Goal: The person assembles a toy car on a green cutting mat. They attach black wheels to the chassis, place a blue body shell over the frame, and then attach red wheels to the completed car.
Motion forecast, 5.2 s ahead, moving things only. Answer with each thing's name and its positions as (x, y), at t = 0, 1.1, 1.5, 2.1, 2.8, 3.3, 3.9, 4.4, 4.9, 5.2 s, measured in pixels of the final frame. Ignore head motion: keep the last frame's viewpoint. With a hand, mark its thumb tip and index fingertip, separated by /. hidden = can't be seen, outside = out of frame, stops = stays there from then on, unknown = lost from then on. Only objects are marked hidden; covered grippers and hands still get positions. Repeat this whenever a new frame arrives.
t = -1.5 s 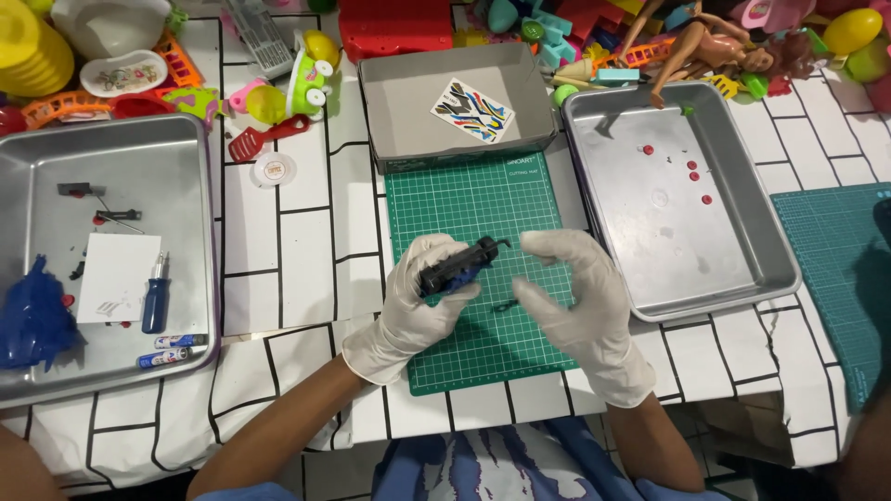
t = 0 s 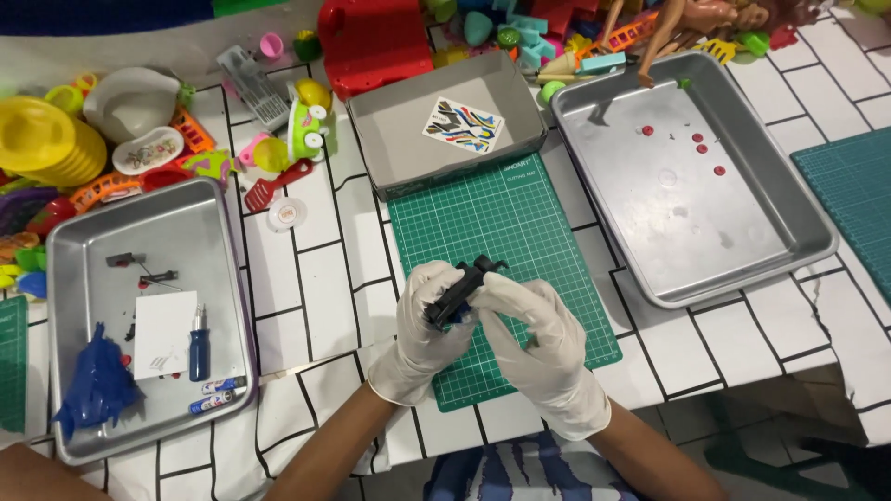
blue toy car with black chassis: (458, 295) (460, 314) (456, 332) (460, 327) (464, 322) (465, 327) (436, 268) (453, 265) (457, 282) (458, 291)
left hand: (476, 298)/(460, 272) (489, 312)/(471, 289) (479, 307)/(461, 286) (480, 307)/(460, 284) (474, 304)/(450, 279) (480, 318)/(457, 288) (438, 247)/(415, 226) (451, 239)/(434, 212) (475, 263)/(459, 229) (483, 268)/(463, 242)
right hand: (477, 289)/(488, 286) (478, 325)/(457, 249) (457, 338)/(449, 295) (481, 328)/(447, 286) (479, 321)/(449, 271) (474, 345)/(452, 284) (675, 185)/(687, 162) (729, 171)/(715, 172) (715, 163)/(708, 152) (715, 186)/(703, 177)

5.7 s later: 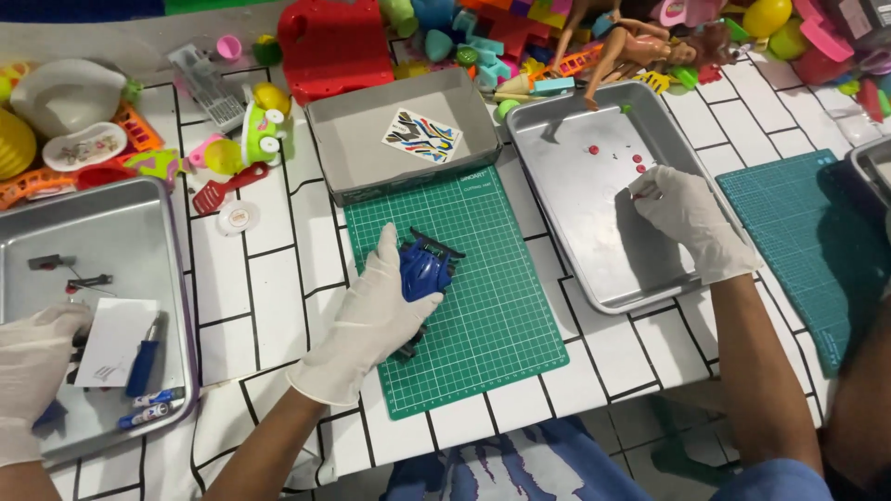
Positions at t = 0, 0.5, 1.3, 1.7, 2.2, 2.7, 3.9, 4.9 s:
blue toy car with black chassis: (418, 283) (432, 283) (421, 276) (421, 276) (429, 278) (435, 278) (437, 293) (431, 290)
small red wheel: (633, 196) (589, 224) (500, 279) (486, 281) (488, 281) (491, 310) stops
small red wheel: (640, 168) (640, 168) (640, 168) (640, 168) (640, 168) (640, 168) (506, 248) (486, 259)
left hand: (435, 300)/(385, 228) (437, 323)/(423, 235) (415, 338)/(400, 238) (450, 344)/(425, 244) (444, 330)/(425, 258) (447, 335)/(423, 256) (436, 340)/(431, 264) (431, 338)/(428, 264)
right hand: (636, 206)/(631, 188) (562, 241)/(556, 218) (507, 286)/(494, 266) (490, 290)/(484, 267) (491, 291)/(485, 268) (528, 275)/(526, 251) (506, 257)/(501, 208) (481, 267)/(484, 223)

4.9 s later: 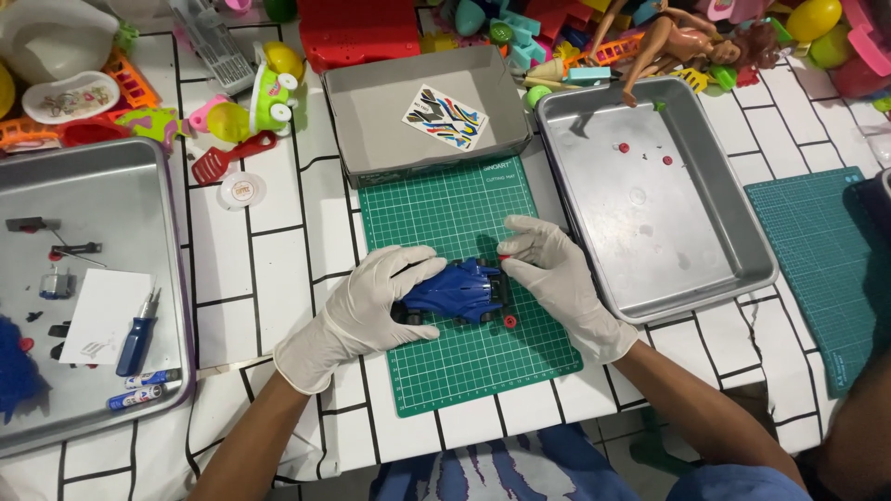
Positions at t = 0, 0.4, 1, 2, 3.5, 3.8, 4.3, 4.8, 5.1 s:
blue toy car with black chassis: (450, 291) (450, 289) (452, 290) (445, 296) (458, 302) (451, 307) stops
small red wheel: (667, 160) (667, 160) (667, 160) hidden (458, 244) (406, 280) stops
left hand: (444, 339)/(445, 260) (444, 337)/(444, 258) (444, 340)/(443, 257) (402, 346)/(387, 251) (410, 329)/(394, 273) (396, 301)/(393, 284) (399, 301)/(384, 283) (403, 300)/(384, 281) (407, 306)/(387, 254)
right hand: (498, 266)/(506, 220) (501, 264)/(508, 218) (515, 264)/(523, 229) (670, 162)/(669, 147) (459, 259)/(453, 237) (411, 278)/(395, 271) (404, 284)/(393, 282) (401, 289)/(387, 285) (399, 296)/(386, 277)

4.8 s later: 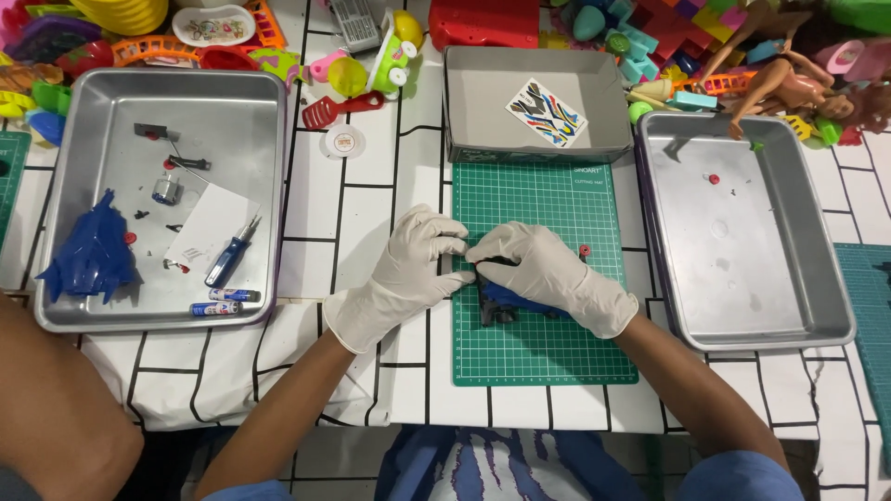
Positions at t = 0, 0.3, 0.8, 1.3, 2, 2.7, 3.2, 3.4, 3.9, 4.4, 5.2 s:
small red wheel: (713, 178) (713, 178) (713, 178) (713, 178) hidden hidden (584, 256) (556, 272) (493, 323) (489, 324) (484, 325)
left hand: (478, 277)/(463, 255) (480, 283)/(473, 230) (474, 279)/(463, 200) (473, 280)/(467, 202) stops
right hand: (481, 265)/(468, 258) (478, 271)/(468, 251) (474, 267)/(469, 247) (476, 266)/(467, 250) (725, 179)/(721, 169) (764, 157)/(769, 180) (582, 266)/(580, 244) (554, 282)/(554, 259) (504, 327)/(487, 313) (494, 332)/(486, 329) (492, 333)/(473, 306)

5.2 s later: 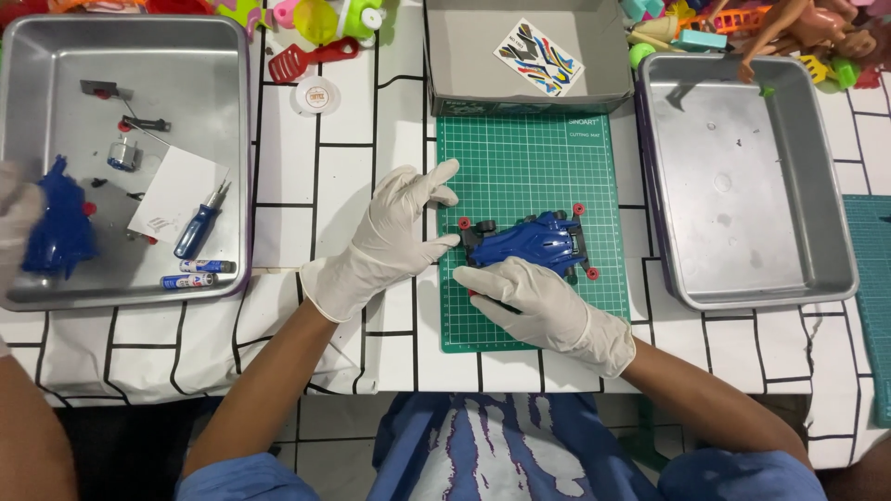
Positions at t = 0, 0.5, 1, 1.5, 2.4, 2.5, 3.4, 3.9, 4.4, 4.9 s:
left hand: (456, 241)/(454, 165) (458, 241)/(455, 164) (460, 244)/(460, 165) (421, 231)/(426, 140) (426, 242)/(405, 133) (430, 243)/(412, 138) (427, 228)/(411, 132) (440, 237)/(411, 136) (543, 290)/(532, 218) (516, 288)/(512, 217)
right hand: (481, 300)/(460, 272) (481, 296)/(460, 271) (491, 294)/(500, 280) (801, 152)/(783, 149) (740, 137)/(740, 139) (735, 140)/(735, 144) (732, 153)/(728, 148) (763, 143)/(757, 151) (699, 142)/(691, 132) (577, 168)/(568, 170)

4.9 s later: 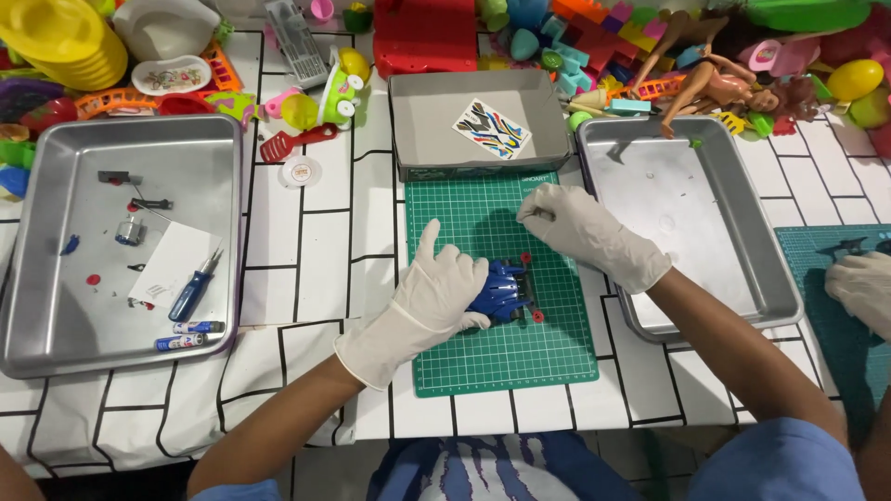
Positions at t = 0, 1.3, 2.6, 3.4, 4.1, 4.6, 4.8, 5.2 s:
blue toy car with black chassis: (490, 291) (470, 290) (478, 295) (477, 294) (470, 295) stops
left hand: (486, 327)/(477, 262) (465, 328)/(459, 266) (465, 338)/(455, 277) (465, 335)/(455, 277) (492, 318)/(463, 260) (582, 417)/(584, 393) (589, 408)/(595, 413) (596, 459)/(583, 466)
right hand: (529, 216)/(522, 218) (522, 229)/(524, 226) (507, 253)/(508, 255) (515, 233)/(514, 229) (750, 219)/(580, 178) (753, 307)/(625, 186) (740, 312)/(631, 183) (712, 269)/(648, 191)

